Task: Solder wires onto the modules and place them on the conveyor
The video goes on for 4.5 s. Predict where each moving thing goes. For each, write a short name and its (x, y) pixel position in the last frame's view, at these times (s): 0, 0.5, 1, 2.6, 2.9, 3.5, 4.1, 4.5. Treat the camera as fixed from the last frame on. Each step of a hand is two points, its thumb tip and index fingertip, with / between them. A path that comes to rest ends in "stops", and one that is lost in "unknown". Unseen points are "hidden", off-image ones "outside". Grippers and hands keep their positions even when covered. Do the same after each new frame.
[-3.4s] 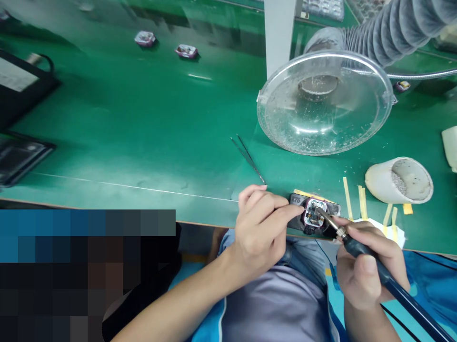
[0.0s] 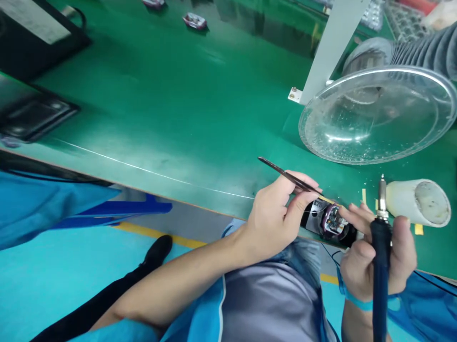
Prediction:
soldering iron with dark blue handle: (381, 249) (388, 251) (389, 252) hidden (400, 269) (398, 269) (395, 268) (388, 271)
black tweezers: (291, 178) (299, 191) (297, 193) (299, 210) (288, 204) (288, 210) (296, 213) (300, 213)
left hand: (311, 190)/(319, 190) (318, 201)/(328, 201) (319, 201)/(329, 204) (321, 209)/(331, 211) (314, 209)/(327, 210) (319, 212)/(330, 213) (322, 210)/(331, 212) (324, 210)/(331, 213)
right hand: (351, 245)/(407, 224) (359, 241)/(404, 220) (362, 245)/(404, 223) unknown

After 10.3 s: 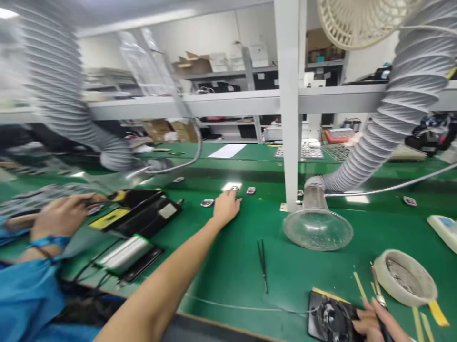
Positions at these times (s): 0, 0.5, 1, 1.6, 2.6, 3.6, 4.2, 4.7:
soldering iron with dark blue handle: hidden hidden (391, 340) outside outside outside outside outside
small purple electronic module: (235, 189) (226, 199) stops
small purple electronic module: (251, 191) (251, 192) (259, 234) (339, 322) (332, 316) stops
thin silver solder wire: (243, 307) (243, 307) (243, 307) (243, 307) (221, 287) (221, 290) (233, 276) (234, 276)
left hand: (240, 200)/(235, 194) (254, 193)/(250, 189) (259, 241)/(262, 225) (331, 331)/(351, 300) (293, 314)/(307, 321) outside (304, 315)/(322, 310) (304, 313)/(322, 311)

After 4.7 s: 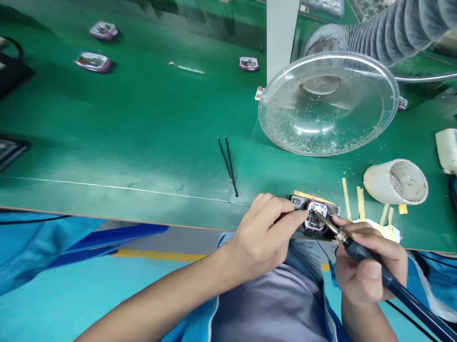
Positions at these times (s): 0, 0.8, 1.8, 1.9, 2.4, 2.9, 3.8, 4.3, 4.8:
soldering iron with dark blue handle: (366, 256) (378, 252) (350, 247) (338, 250) (347, 244) (353, 241) (362, 245) (372, 258) (367, 258)
black tweezers: (228, 166) (228, 166) (216, 153) (218, 153) (210, 142) (263, 199) (279, 214) (279, 227) (279, 228)
thin silver solder wire: (146, 190) (145, 199) (128, 210) stops
left hand: (285, 216)/(307, 215) (291, 236)/(313, 236) (199, 161)/(208, 157) (202, 162)/(207, 160) (211, 164)/(206, 163) (289, 203)/(293, 198) (300, 210)/(309, 209) (297, 213)/(312, 217) (297, 214)/(312, 217)
right hand: (366, 259)/(355, 241) (391, 265)/(374, 233) (326, 254)/(353, 218) (309, 248)/(346, 219) (318, 243)/(347, 203) (325, 241)/(354, 206) (342, 247)/(362, 209) (374, 265)/(355, 234) (362, 258)/(346, 235)

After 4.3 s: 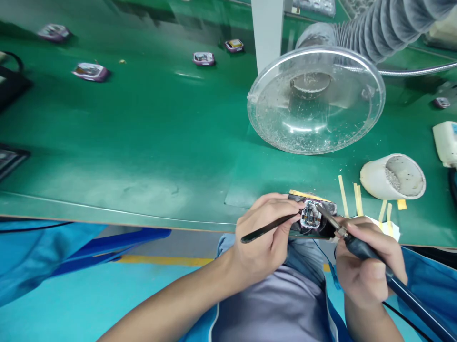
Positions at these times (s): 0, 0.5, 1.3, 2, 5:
black tweezers: (271, 226) (270, 226) (272, 224) (273, 223) (251, 172)
small purple electronic module: (311, 215) (311, 215) (311, 215) (311, 215) (166, 83)
left hand: (291, 212)/(305, 215) (292, 213)/(305, 215) (293, 212)/(304, 211) (293, 212)/(303, 212) (159, 70)/(161, 77)
right hand: (369, 262)/(350, 231) (358, 255)/(341, 233) (362, 254)/(345, 230) (378, 257)/(360, 221) unknown

